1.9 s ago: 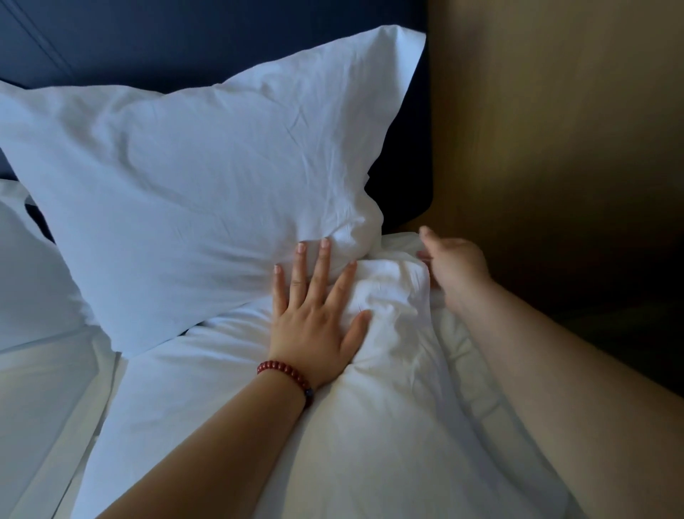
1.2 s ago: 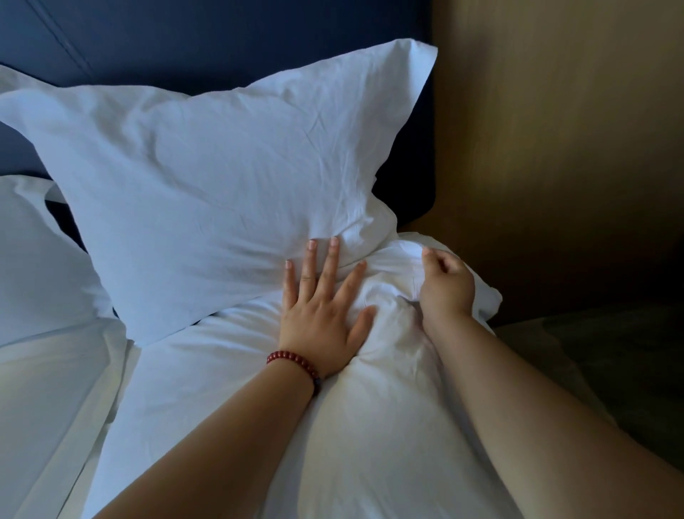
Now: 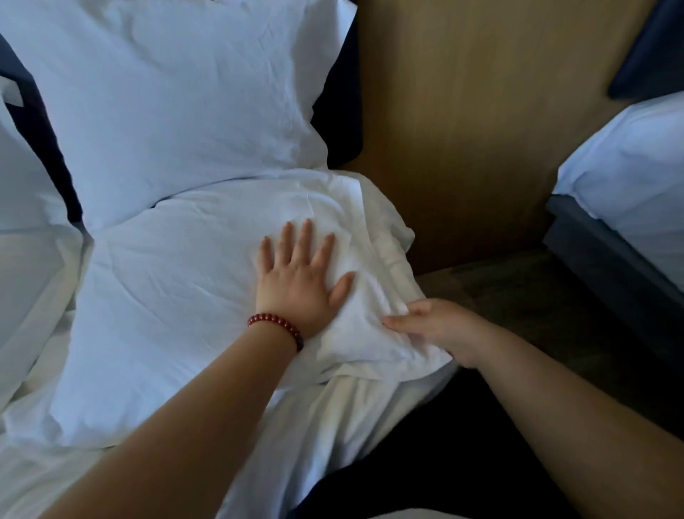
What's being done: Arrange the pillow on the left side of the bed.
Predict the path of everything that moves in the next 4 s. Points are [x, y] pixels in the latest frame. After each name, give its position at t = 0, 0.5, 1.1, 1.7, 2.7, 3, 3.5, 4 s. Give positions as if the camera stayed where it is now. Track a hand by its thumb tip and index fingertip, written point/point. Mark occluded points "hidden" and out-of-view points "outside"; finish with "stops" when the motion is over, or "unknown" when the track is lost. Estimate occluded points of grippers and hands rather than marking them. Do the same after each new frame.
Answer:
white pillow with flanged edges: [230, 294] [227, 288] [257, 269] [249, 272] [283, 275] [280, 276] stops
left hand: [351, 273]/[328, 232] [364, 332]/[352, 295] [261, 395]/[280, 405] [171, 413]/[192, 403] outside outside outside [75, 242]/[89, 259]
right hand: [375, 311]/[386, 317] [417, 334]/[423, 334] [379, 376]/[378, 380] [330, 382]/[320, 391] [122, 376]/[116, 332] [121, 378]/[117, 332] [78, 368]/[61, 306] [48, 269]/[62, 236]

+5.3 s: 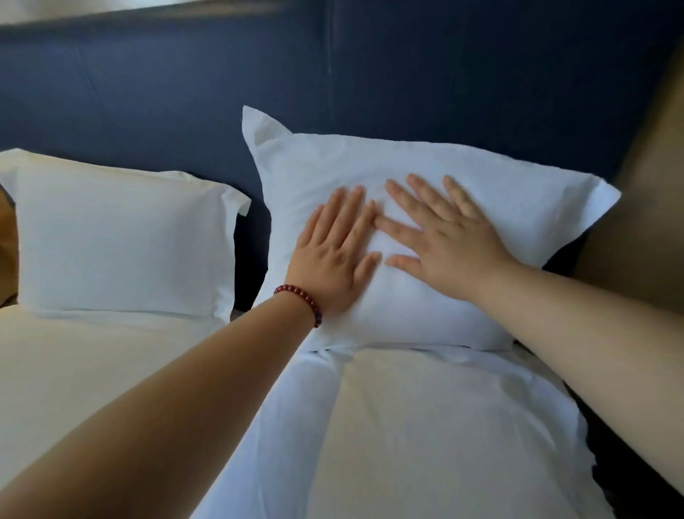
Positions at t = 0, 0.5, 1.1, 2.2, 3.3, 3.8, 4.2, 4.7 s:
white pillow with flanged edges: [406, 241] [407, 244] [416, 250] [406, 285] [411, 278] [406, 283] [406, 283] [398, 290]
left hand: [372, 253]/[364, 207] [369, 252]/[363, 210] [381, 253]/[370, 213] [437, 236]/[381, 215] [453, 175]/[439, 204] [452, 180]/[433, 211] [449, 181]/[434, 206] [425, 177]/[421, 207]
right hand: [393, 254]/[384, 212] [395, 269]/[404, 216] [463, 233]/[473, 183] [508, 219]/[508, 213] [612, 199]/[584, 228] [631, 233]/[652, 230] [547, 173]/[515, 179] [439, 214]/[472, 243]

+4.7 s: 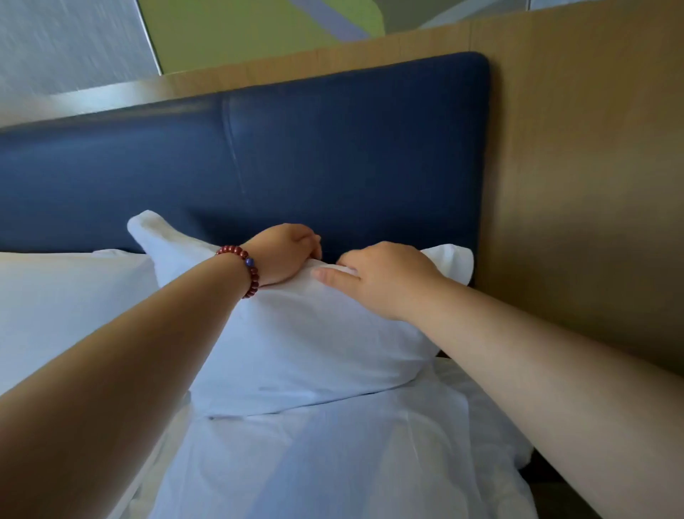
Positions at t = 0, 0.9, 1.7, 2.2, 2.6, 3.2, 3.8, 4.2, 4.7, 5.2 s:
white pillow with flanged edges: [310, 332] [298, 306] [289, 314] [272, 330] [265, 333] [272, 330] [293, 310] [291, 310] [287, 320] [289, 310]
left hand: [316, 234]/[317, 259] [257, 241]/[254, 223] [203, 221]/[216, 241] [158, 232]/[162, 232] [159, 220]/[156, 229] [199, 264]/[204, 277] [253, 270]/[253, 248] [265, 263]/[260, 243] [260, 250]/[247, 262] [276, 274]/[268, 245]
right hand: [314, 270]/[355, 285] [270, 236]/[303, 237] [211, 245]/[252, 263] [189, 258]/[245, 265] [197, 243]/[247, 268] [224, 242]/[256, 269] [261, 283]/[276, 258] [300, 260]/[318, 230] [295, 252]/[339, 255] [308, 290]/[308, 253]

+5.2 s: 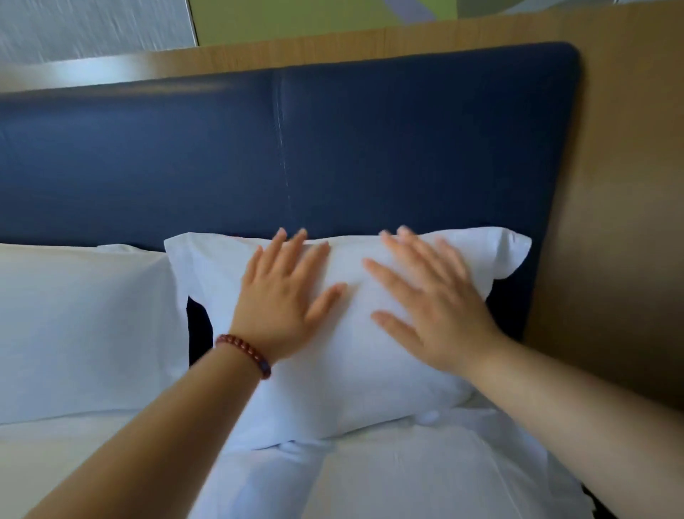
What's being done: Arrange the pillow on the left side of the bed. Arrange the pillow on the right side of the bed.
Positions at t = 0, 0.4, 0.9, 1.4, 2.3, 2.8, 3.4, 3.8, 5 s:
white pillow with flanged edges: [347, 330] [347, 330] [347, 330] [365, 315] [345, 309] [345, 309] [345, 309] [345, 309] hidden
left hand: [334, 281]/[316, 247] [327, 340]/[309, 292] [352, 363]/[338, 314] [403, 358]/[382, 308] outside/[258, 500] outside outside outside unknown
right hand: [377, 302]/[372, 258] [337, 338]/[333, 289] [392, 363]/[393, 316] [452, 356]/[488, 328] outside/[484, 500] outside outside outside unknown

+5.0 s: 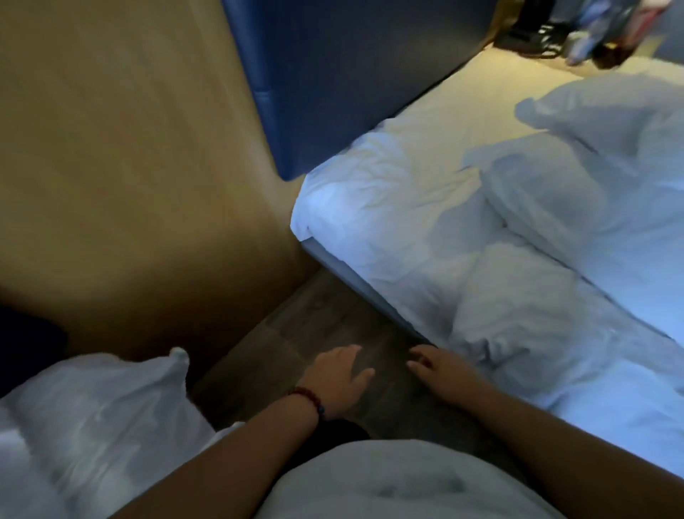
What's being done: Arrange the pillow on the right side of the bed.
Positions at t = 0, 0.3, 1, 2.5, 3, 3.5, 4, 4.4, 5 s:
white pillow with slit pillowcase: [615, 118] [615, 118] [615, 118] [615, 118] outside outside [661, 99] [498, 122] [407, 130]
left hand: [373, 369]/[359, 344] [433, 340]/[424, 318] [573, 221]/[578, 206] outside outside/[675, 111] outside/[681, 98] [639, 26]/[587, 48] outside/[456, 50] [358, 28]/[326, 58]
right hand: [407, 364]/[409, 351] [476, 353]/[480, 342] [602, 250]/[617, 243] outside outside outside outside [667, 32]/[669, 33] [495, 61]/[527, 56]

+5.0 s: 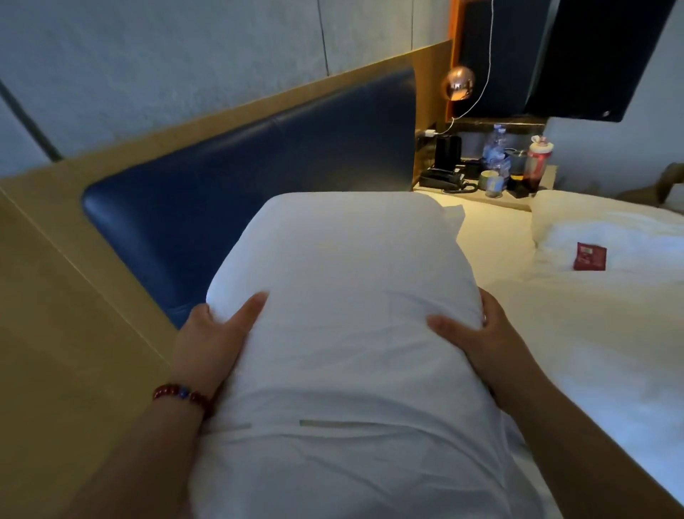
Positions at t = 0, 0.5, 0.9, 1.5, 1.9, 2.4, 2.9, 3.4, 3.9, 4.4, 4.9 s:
white pillow with slit pillowcase: [347, 348] [377, 301] [430, 212] [460, 188] [444, 221] [447, 225] [452, 237] [453, 240] [453, 240] [449, 232] [448, 204]
left hand: [259, 288]/[228, 312] [305, 239]/[277, 246] [377, 145]/[343, 156] [435, 152]/[419, 157] [429, 191]/[412, 190] [447, 211]/[440, 201] [447, 226]/[443, 216] [447, 227]/[441, 219] [447, 229]/[441, 221] [441, 214]/[434, 200] [439, 180]/[435, 188]
right hand: [430, 321]/[463, 281] [449, 281]/[480, 251] [500, 167]/[537, 146] [502, 173]/[524, 159] [477, 209]/[497, 209] [462, 211]/[478, 205] [459, 229]/[473, 224] [458, 230]/[469, 227] [457, 232]/[467, 228] [460, 222]/[473, 216] [448, 179]/[469, 185]

